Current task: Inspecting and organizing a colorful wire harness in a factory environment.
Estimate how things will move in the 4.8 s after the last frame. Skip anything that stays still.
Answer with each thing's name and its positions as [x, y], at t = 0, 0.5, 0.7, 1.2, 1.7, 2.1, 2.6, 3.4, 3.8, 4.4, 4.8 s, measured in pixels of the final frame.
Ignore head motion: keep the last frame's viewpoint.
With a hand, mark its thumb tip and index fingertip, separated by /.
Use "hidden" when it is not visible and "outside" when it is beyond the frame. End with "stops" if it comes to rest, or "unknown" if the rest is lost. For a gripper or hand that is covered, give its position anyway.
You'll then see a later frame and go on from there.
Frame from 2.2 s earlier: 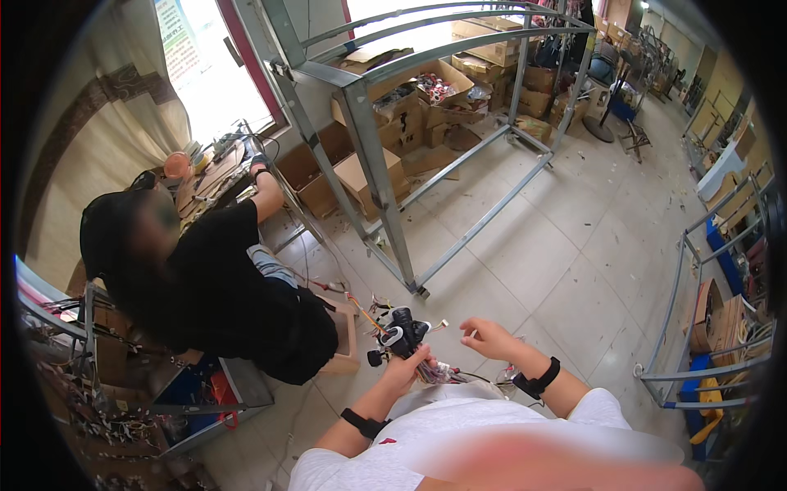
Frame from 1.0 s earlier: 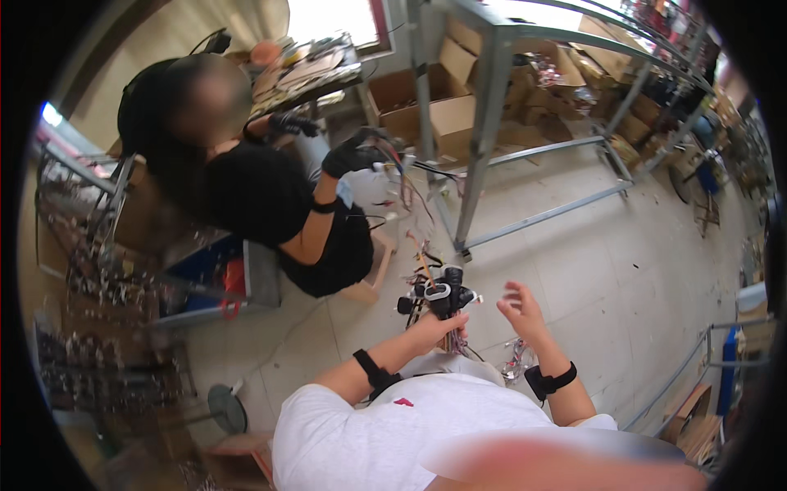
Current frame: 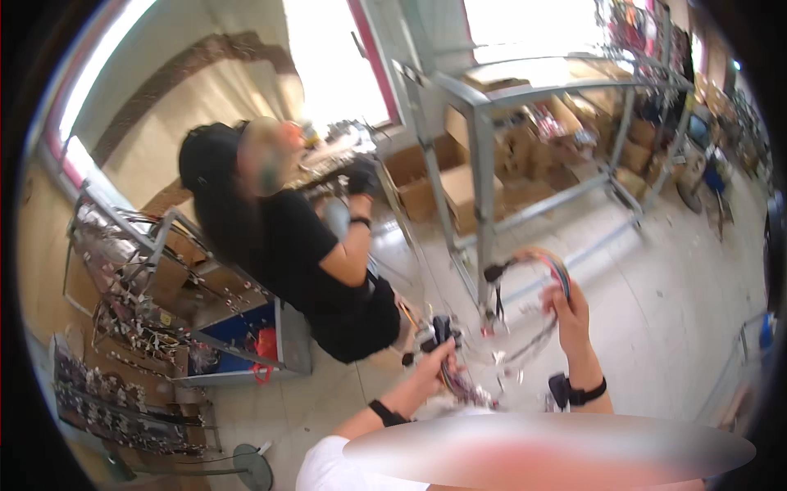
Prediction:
bundle of colorful wire harnesses: [455, 381] [477, 380] [477, 380] [492, 388] [479, 372] [490, 378] [493, 381] [497, 379] [549, 383] [486, 416] [498, 410]
single colorful wire harness: [559, 295] [632, 312] [662, 332] [546, 353] [490, 383] [504, 380] [528, 342] hidden hidden hidden hidden
left hand: [452, 341]/[450, 355] [460, 339]/[461, 353] [455, 339]/[460, 353] [487, 339]/[498, 360] [475, 326]/[493, 338] [489, 343]/[495, 344] [498, 356]/[504, 353] [494, 341]/[503, 337] [539, 361]/[539, 347] [513, 426]/[528, 372] [379, 391]/[410, 355]
right hand: [559, 290]/[552, 277] [670, 283]/[674, 266] [712, 284]/[705, 272] [543, 377]/[540, 347] [504, 413]/[495, 392] [503, 406]/[506, 389] [526, 345]/[517, 339] [517, 401]/[520, 383] [528, 381]/[507, 393] [565, 401]/[554, 386] [624, 397]/[608, 378]

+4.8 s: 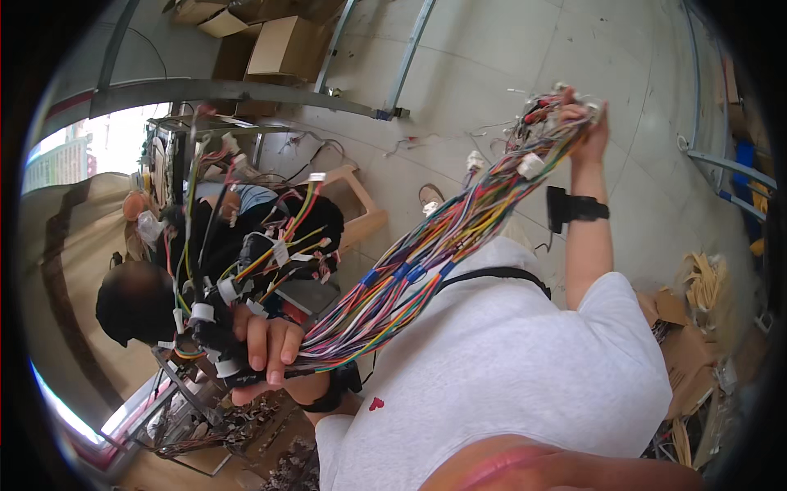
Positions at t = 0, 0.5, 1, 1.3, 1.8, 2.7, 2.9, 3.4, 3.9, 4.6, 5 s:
bundle of colorful wire harnesses: [418, 264] [436, 242] [442, 234] [425, 239] [454, 232] [409, 233] [412, 228] [415, 235] [409, 233] [411, 219] [383, 177]
left hand: [243, 400]/[237, 335] [239, 340]/[245, 288] [234, 313]/[252, 256] [284, 257]/[287, 225] [278, 257]/[323, 261] [344, 197]/[365, 203] [353, 197]/[368, 200] [364, 206]/[370, 202] [366, 204]/[371, 206] [348, 184]/[350, 186] [291, 154]/[307, 161]

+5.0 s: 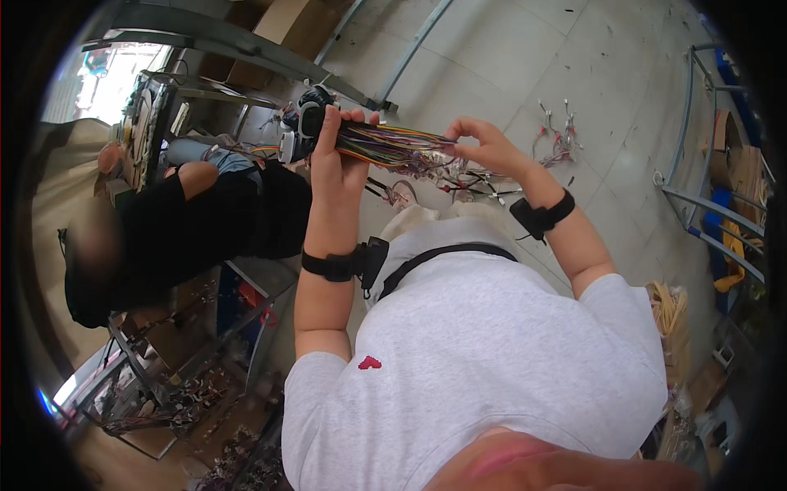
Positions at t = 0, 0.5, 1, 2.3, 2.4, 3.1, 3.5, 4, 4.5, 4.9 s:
bundle of colorful wire harnesses: [393, 146] [397, 156] [393, 148] [396, 146] [397, 146] [410, 192] [430, 217] [432, 213] [418, 215] [412, 215]
left hand: [327, 111]/[340, 119] [334, 118]/[347, 128] [326, 114]/[339, 121] [325, 113]/[340, 122] [327, 112]/[342, 120] [366, 161]/[373, 162] [392, 187]/[397, 193] [392, 187]/[397, 196] [379, 186]/[386, 193] [373, 187]/[381, 194]
right hand: [451, 154]/[452, 145] [432, 175]/[429, 159] [438, 165]/[431, 149] [420, 173]/[417, 151] [419, 177]/[414, 159] [452, 205]/[446, 185] [466, 227]/[461, 211] [464, 227]/[460, 211] [449, 229]/[441, 212] [441, 229]/[436, 214]

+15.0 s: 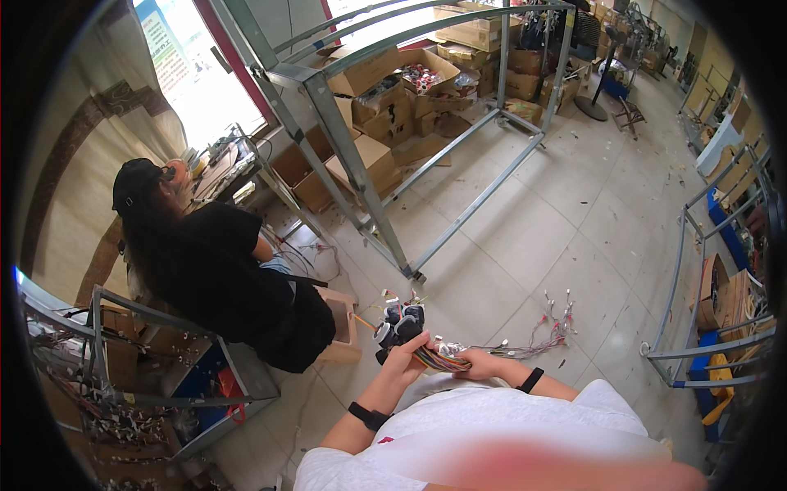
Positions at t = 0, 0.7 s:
left hand: [426, 333]/[427, 339] [436, 325]/[439, 327]

